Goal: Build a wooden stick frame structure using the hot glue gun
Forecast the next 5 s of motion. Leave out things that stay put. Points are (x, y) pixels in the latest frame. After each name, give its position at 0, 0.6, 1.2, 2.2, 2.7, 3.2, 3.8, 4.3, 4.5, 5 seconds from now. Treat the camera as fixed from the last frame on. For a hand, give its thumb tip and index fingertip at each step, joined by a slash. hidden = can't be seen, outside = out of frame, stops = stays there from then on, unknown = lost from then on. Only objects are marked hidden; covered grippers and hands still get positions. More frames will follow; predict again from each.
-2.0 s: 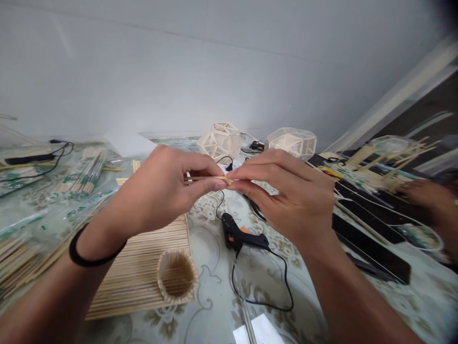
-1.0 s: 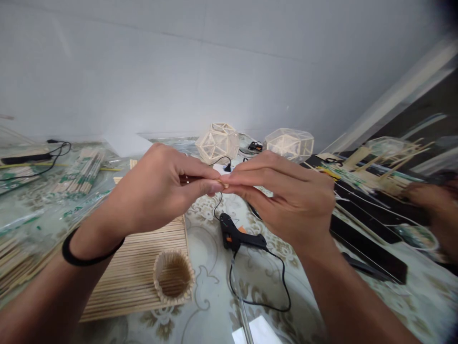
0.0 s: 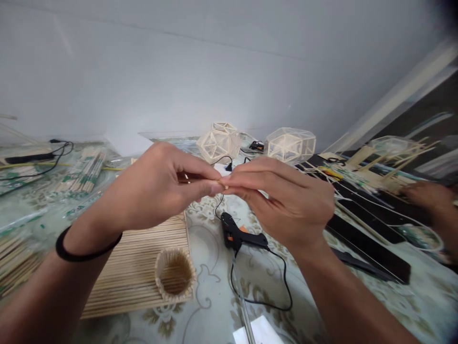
glued pair of long wooden sticks: (186, 181) (184, 181) (185, 182) (185, 185) (183, 184) (181, 185) (179, 185) (175, 186) (173, 186) (172, 183)
right hand: (225, 180)/(216, 189) (225, 183)/(217, 189) (227, 183)/(220, 192) (222, 193)/(219, 195) (225, 191)/(219, 201) (224, 193)/(213, 204) (224, 194)/(213, 208) (219, 199)/(209, 209) (219, 199)/(208, 209) (221, 195)/(214, 200)

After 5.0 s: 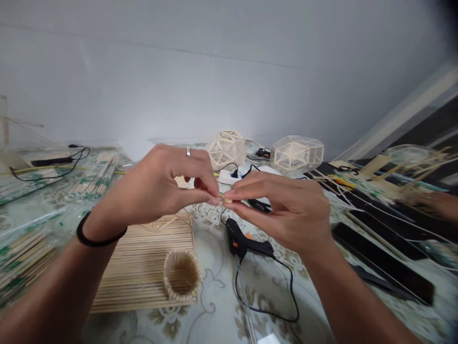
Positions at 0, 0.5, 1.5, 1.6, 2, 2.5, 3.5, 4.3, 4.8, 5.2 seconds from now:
glued pair of long wooden sticks: (183, 188) (179, 189) (205, 196) (206, 196) (205, 197) (183, 189) (182, 190) (188, 192) (194, 196) (192, 194)
left hand: (219, 195)/(218, 203) (219, 186)/(204, 197) (220, 203)/(225, 205) (223, 201)/(224, 204) (212, 197)/(218, 208) (171, 135)/(164, 149) (206, 240)/(225, 266) (219, 197)/(233, 187) (227, 202)/(229, 207) (219, 197)/(223, 204)
right hand: (228, 201)/(221, 205) (229, 199)/(222, 204) (230, 197)/(227, 205) (230, 197)/(228, 205) (231, 197)/(224, 205) (231, 197)/(229, 201) (234, 196)/(225, 203) (232, 200)/(227, 205) (230, 207)/(234, 205) (228, 199)/(234, 212)

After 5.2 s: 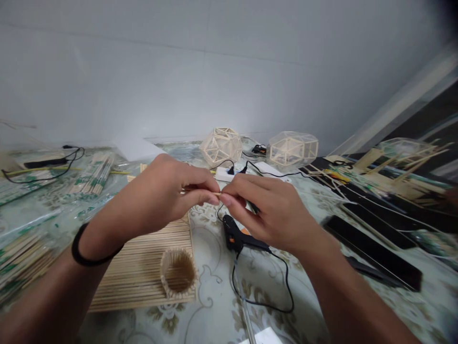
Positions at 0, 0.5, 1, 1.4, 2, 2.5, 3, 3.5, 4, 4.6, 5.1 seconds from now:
glued pair of long wooden sticks: (186, 191) (186, 192) (186, 193) (187, 192) (187, 192) (190, 193) (190, 194) (190, 195) (191, 200) hidden hidden
left hand: (213, 193)/(217, 200) (218, 194)/(216, 207) (219, 197)/(219, 206) (218, 197)/(219, 202) (219, 199)/(217, 206) (220, 200)/(217, 207) (220, 201)/(215, 209) (220, 200)/(219, 206) (220, 207)/(220, 212) (234, 204)/(247, 190) (234, 197)/(248, 208)
right hand: (221, 196)/(227, 208) (222, 194)/(229, 208) (239, 179)/(237, 198) (227, 194)/(228, 205) (236, 190)/(238, 202) (219, 198)/(228, 207) (259, 153)/(271, 186) (232, 182)/(236, 200) (224, 192)/(235, 215) (219, 181)/(227, 202) (216, 208)/(213, 205)

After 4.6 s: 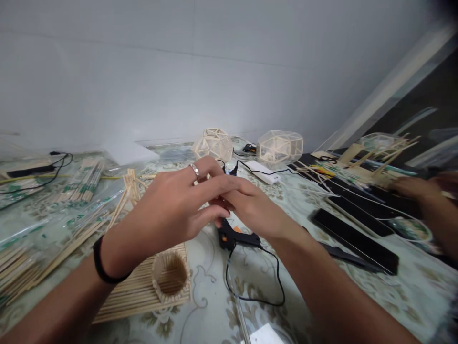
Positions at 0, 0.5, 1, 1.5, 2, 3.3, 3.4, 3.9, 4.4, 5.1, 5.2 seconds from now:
glued pair of long wooden sticks: hidden hidden hidden hidden hidden (120, 211) (119, 213) (127, 200) (132, 186) (138, 183) (139, 182)
left hand: (221, 204)/(232, 190) (219, 198)/(232, 208) (232, 219)/(235, 234) (230, 219)/(231, 231) unknown
right hand: (205, 183)/(214, 203) (204, 209)/(201, 206) (200, 220)/(183, 215) (194, 213)/(184, 208) (207, 199)/(211, 211) (118, 177)/(122, 179) (117, 178)/(122, 180) (122, 170)/(128, 172) (166, 165)/(167, 165) (172, 179)/(176, 180) (172, 179)/(176, 178)

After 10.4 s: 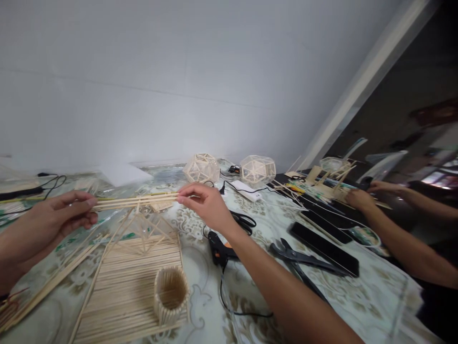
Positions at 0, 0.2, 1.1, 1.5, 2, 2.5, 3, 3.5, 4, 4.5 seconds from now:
left hand: (105, 207)/(96, 203) (100, 215)/(94, 202) (100, 211)/(94, 202) (108, 209)/(99, 209) (105, 205)/(97, 209) (106, 205)/(99, 206) (102, 203)/(95, 206) stops

